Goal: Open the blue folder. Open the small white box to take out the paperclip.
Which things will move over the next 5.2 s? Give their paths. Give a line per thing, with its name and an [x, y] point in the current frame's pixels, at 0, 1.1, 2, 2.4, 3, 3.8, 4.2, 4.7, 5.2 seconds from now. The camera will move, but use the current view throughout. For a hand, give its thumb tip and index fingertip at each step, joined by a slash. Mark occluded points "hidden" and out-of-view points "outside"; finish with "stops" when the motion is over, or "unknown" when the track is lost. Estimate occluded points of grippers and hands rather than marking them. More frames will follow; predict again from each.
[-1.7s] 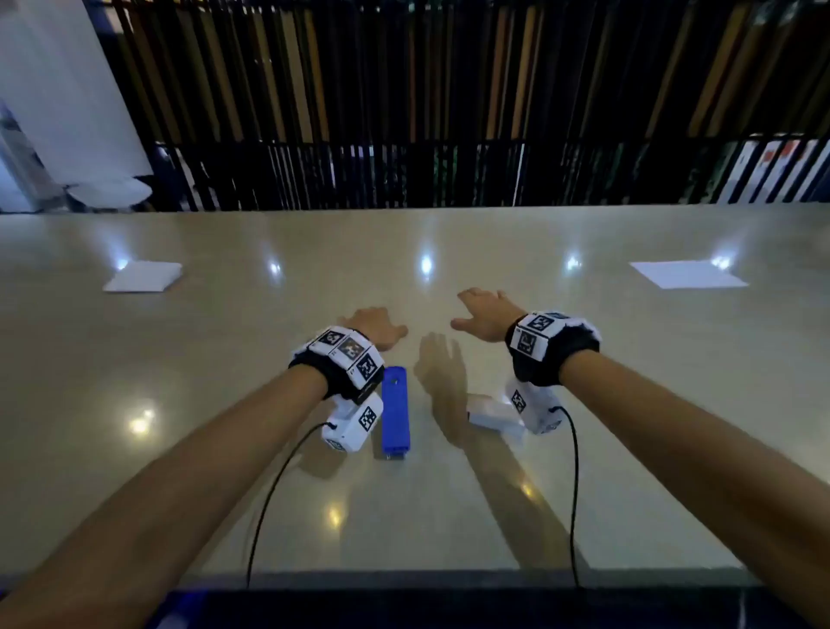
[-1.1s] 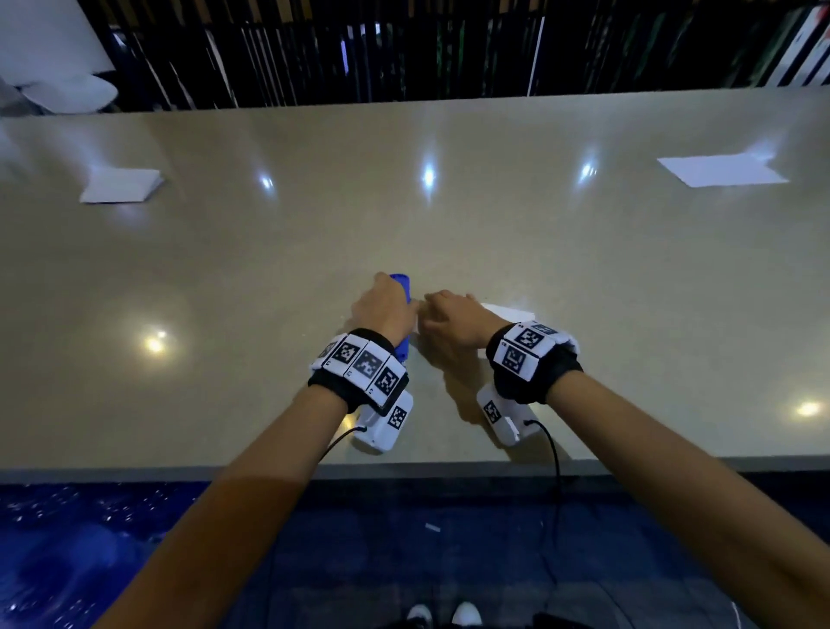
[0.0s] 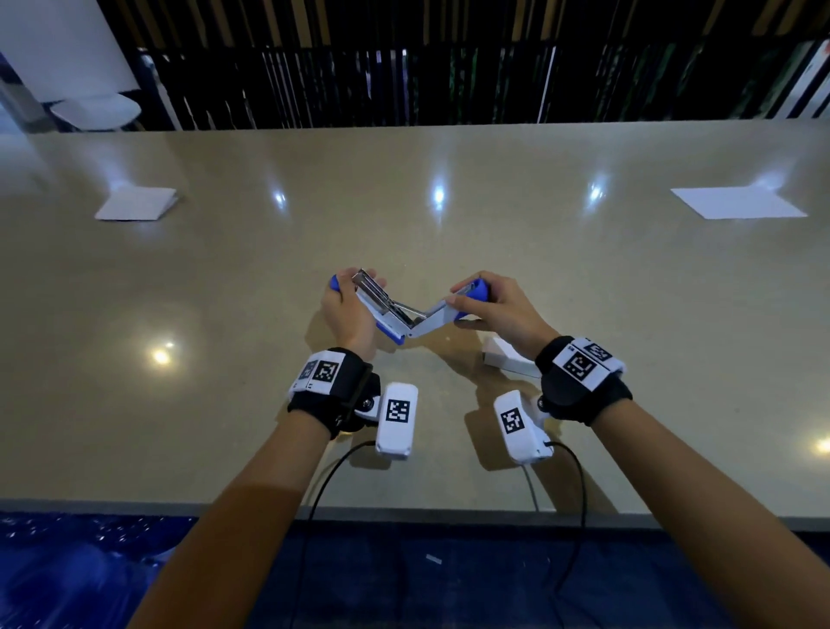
blue stapler: [407, 326] [414, 324] [414, 331] [420, 331] [411, 346] stops
small white box: [508, 357] [508, 357] [508, 357] [503, 353] [490, 358] [481, 362] [472, 364] stops
left hand: [342, 277]/[362, 277] [349, 348]/[359, 337] [392, 361]/[382, 324] [429, 343]/[425, 312] [493, 371]/[486, 342] [473, 370]/[486, 328] [464, 364]/[474, 342] [461, 364]/[471, 349] [476, 365]/[482, 354]
right hand: [450, 299]/[453, 292] [461, 313]/[452, 307] [454, 316]/[447, 303] [492, 374]/[494, 339] [479, 378]/[481, 354] [486, 380]/[476, 349] [490, 357]/[482, 346] [489, 355]/[486, 350] [485, 355]/[479, 357]

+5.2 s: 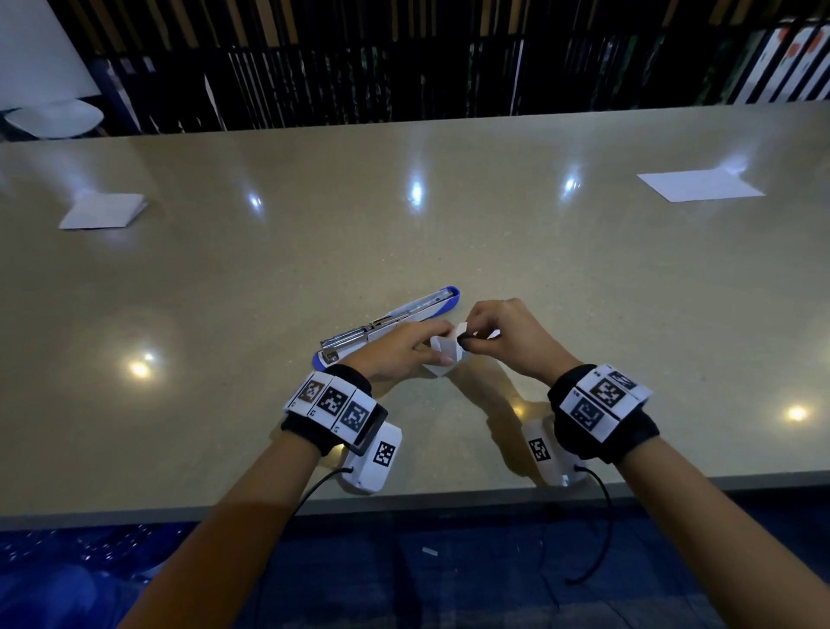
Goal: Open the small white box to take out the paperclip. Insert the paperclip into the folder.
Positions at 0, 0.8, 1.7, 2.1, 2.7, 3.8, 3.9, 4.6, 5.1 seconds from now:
small white box: [444, 353] [453, 306] [428, 298] [433, 305] [438, 296] [433, 307] stops
strip of metal staples: hidden hidden hidden [460, 298] [469, 264] hidden hidden hidden hidden
left hand: [454, 352]/[460, 341] [461, 257]/[453, 288] [420, 263]/[430, 285] [442, 320]/[449, 302] [449, 307]/[442, 289] [447, 309]/[422, 256] [447, 308]/[430, 261] [465, 304]/[453, 276] [454, 288]/[449, 267]
right hand: [462, 341]/[457, 343] [467, 321]/[451, 306] [460, 310]/[446, 298] [461, 305]/[447, 308] [491, 251]/[481, 262] [438, 274]/[440, 274] [439, 272]/[436, 276] [456, 269]/[451, 266] [454, 269]/[450, 261]

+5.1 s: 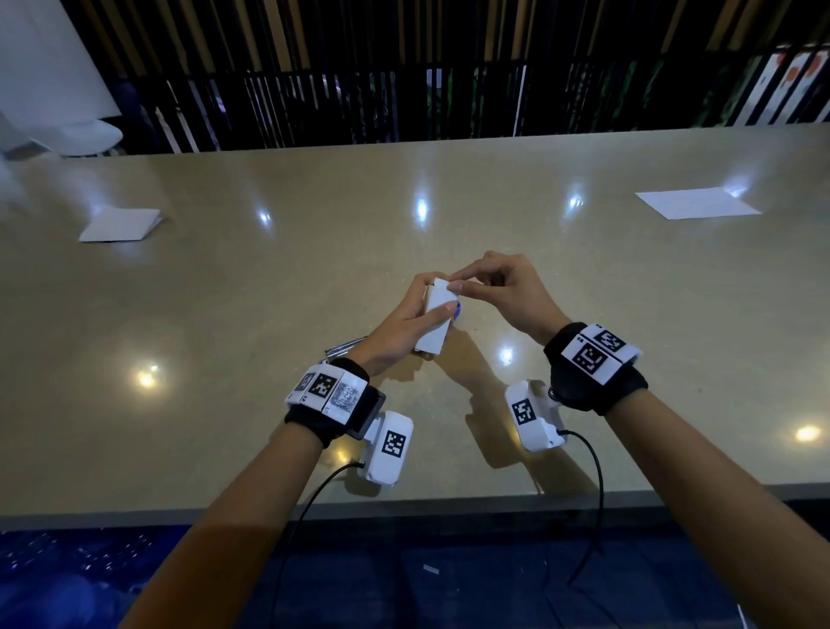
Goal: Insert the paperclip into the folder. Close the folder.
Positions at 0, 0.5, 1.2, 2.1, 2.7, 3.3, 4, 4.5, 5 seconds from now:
blue stapler: [355, 345] [355, 345] [355, 345] [386, 335] [380, 336] [383, 337] [384, 334] [382, 330] [342, 348]
small white box: [437, 316] [431, 321] [453, 399] stops
strip of metal staples: hidden hidden hidden [406, 319] [391, 327] [390, 329] hidden hidden hidden
left hand: [454, 299]/[449, 280] [443, 292]/[433, 286] [460, 360]/[461, 342] [368, 330]/[365, 329] [358, 350]/[355, 346] [354, 352]/[350, 344] [341, 366]/[342, 330] [339, 380]/[325, 334] [339, 379]/[318, 334]
right hand: [454, 281]/[450, 274] [452, 284]/[444, 293] [463, 293]/[459, 292] [422, 323]/[417, 303] [418, 323]/[409, 317] [419, 324]/[411, 316] [431, 327]/[421, 312] [449, 296]/[439, 280] [343, 350]/[330, 336]

